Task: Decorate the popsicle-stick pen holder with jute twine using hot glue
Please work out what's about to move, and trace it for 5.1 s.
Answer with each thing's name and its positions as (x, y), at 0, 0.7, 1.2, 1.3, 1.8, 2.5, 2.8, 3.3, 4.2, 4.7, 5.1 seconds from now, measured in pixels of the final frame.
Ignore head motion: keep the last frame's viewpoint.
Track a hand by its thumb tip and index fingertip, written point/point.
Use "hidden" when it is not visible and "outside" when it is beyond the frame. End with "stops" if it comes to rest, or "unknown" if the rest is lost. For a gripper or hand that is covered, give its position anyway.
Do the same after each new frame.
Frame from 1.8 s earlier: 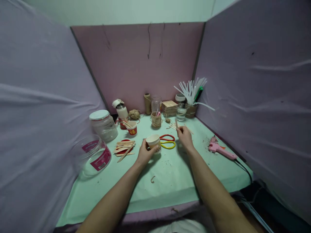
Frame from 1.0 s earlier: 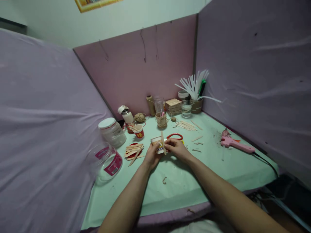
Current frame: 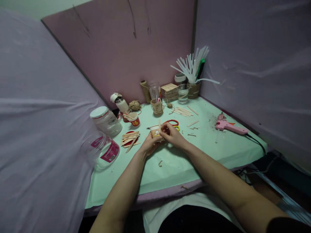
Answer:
wooden popsicle stick: (160, 128) (157, 126) (158, 127) (157, 127) (157, 128) (156, 127) (163, 134) hidden hidden hidden (161, 136)
left hand: (163, 136)/(162, 128) (159, 133)/(159, 128) (160, 135)/(161, 130) (160, 135)/(160, 131) (160, 136)/(160, 130) (160, 136)/(155, 126) (163, 140)/(157, 126) (162, 144)/(157, 129) (160, 143)/(158, 130) (163, 141)/(154, 123) (163, 141)/(154, 124)
right hand: (160, 133)/(161, 129) (156, 141)/(154, 123) (157, 142)/(154, 125) (157, 143)/(154, 126) (156, 144)/(153, 127) (157, 143)/(155, 123) (160, 133)/(157, 125) (159, 134)/(158, 136) (158, 136)/(156, 137) (158, 137)/(156, 137) (163, 133)/(161, 129)

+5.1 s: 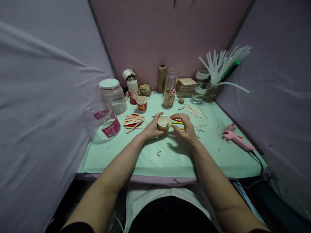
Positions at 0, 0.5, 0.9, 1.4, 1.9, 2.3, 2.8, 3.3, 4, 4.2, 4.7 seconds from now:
wooden popsicle stick: (167, 127) (167, 127) (166, 128) (160, 122) (162, 125) (163, 128) (165, 129) (164, 128) (155, 123) (163, 124) (173, 123)
left hand: (167, 132)/(163, 113) (167, 133)/(164, 114) (166, 133)/(164, 114) (166, 131)/(162, 112) (166, 133)/(163, 113) (165, 134)/(164, 114) (165, 135)/(164, 113) (165, 134)/(163, 113) (160, 132)/(166, 115) (167, 133)/(164, 113) (167, 131)/(162, 114)
right hand: (172, 125)/(172, 120) (168, 126)/(166, 126) (167, 126)/(164, 127) (176, 120)/(172, 120) (174, 121)/(172, 121) (173, 123)/(169, 122) (168, 128)/(166, 125) (167, 128)/(166, 125) (178, 120)/(177, 118) (171, 124)/(170, 119) (176, 119)/(175, 121)

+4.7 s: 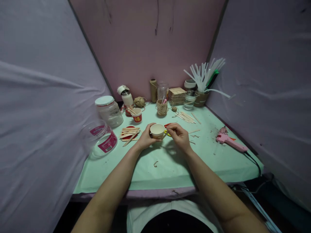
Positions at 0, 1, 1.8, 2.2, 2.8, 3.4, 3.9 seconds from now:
wooden popsicle stick: (165, 133) (165, 141) (159, 137) (159, 136) (160, 137) (160, 136) (154, 131)
right hand: (168, 129)/(167, 131) (167, 130)/(165, 127) (161, 135)/(158, 135) (160, 137)/(156, 135) (184, 119)/(184, 119) (189, 125)/(188, 125) (164, 134)/(164, 136)

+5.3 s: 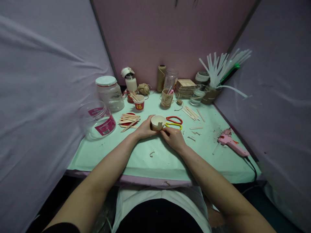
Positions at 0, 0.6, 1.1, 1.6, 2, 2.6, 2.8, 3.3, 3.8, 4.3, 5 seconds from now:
wooden popsicle stick: (159, 126) (159, 126) (148, 118) (157, 123) (157, 125) (158, 125) (158, 125) (157, 125) (157, 125) (155, 123) (157, 126)
wooden popsicle stick: (161, 126) (161, 126) (150, 116) (159, 123) (159, 125) (160, 125) (160, 125) (159, 125) (159, 125) (157, 122) (159, 126)
left hand: (159, 132)/(158, 117) (160, 133)/(158, 117) (157, 125)/(153, 112) (159, 130)/(155, 114) (160, 131)/(156, 114) (160, 132)/(157, 114) (160, 131)/(157, 115) (159, 131)/(157, 114) (159, 131)/(157, 114) (159, 130)/(156, 114) (159, 132)/(157, 116)
right hand: (161, 130)/(161, 133) (162, 131)/(163, 134) (166, 129)/(165, 132) (162, 132)/(161, 134) (161, 134)/(159, 134) (162, 134)/(160, 134) (161, 134)/(159, 134) (193, 114)/(192, 114) (191, 114)/(190, 115) (164, 128)/(164, 131) (162, 130)/(162, 132)

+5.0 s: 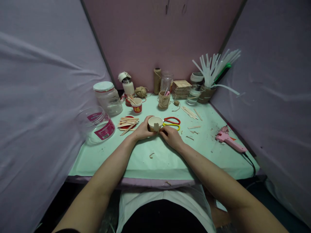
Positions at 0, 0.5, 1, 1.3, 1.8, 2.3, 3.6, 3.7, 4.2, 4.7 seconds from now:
wooden popsicle stick: (157, 127) (158, 127) (157, 128) (157, 128) (158, 127) (159, 127) (159, 127) (159, 127) (159, 125) (160, 145)

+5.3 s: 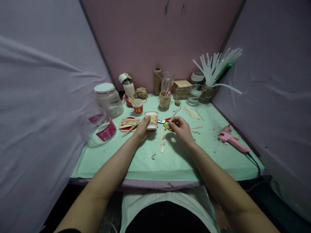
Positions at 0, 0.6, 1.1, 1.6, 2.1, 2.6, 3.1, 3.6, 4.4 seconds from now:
small patterned paper cup: (152, 121) (152, 122) (152, 123) (152, 122) (153, 123) (155, 125) (157, 126) stops
wooden popsicle stick: (172, 118) (158, 115) (165, 130) (172, 143) stops
pink hot glue gun: (232, 140) (232, 140) (232, 140) (232, 140) (226, 137) (233, 133) (177, 133) stops
left hand: (150, 115)/(152, 118) (152, 116)/(152, 115) (151, 117)/(151, 117) (149, 115)/(153, 115) (148, 116)/(154, 115) (149, 117)/(156, 117) (152, 118)/(154, 117) (153, 120)/(155, 117) (153, 120)/(155, 116)
right hand: (168, 121)/(170, 121) (155, 119)/(158, 119) (172, 133)/(172, 135) (202, 132)/(200, 132) (226, 140)/(230, 136) (233, 134)/(229, 130) (179, 138)/(173, 138) (178, 140)/(172, 140) (177, 140)/(171, 141)

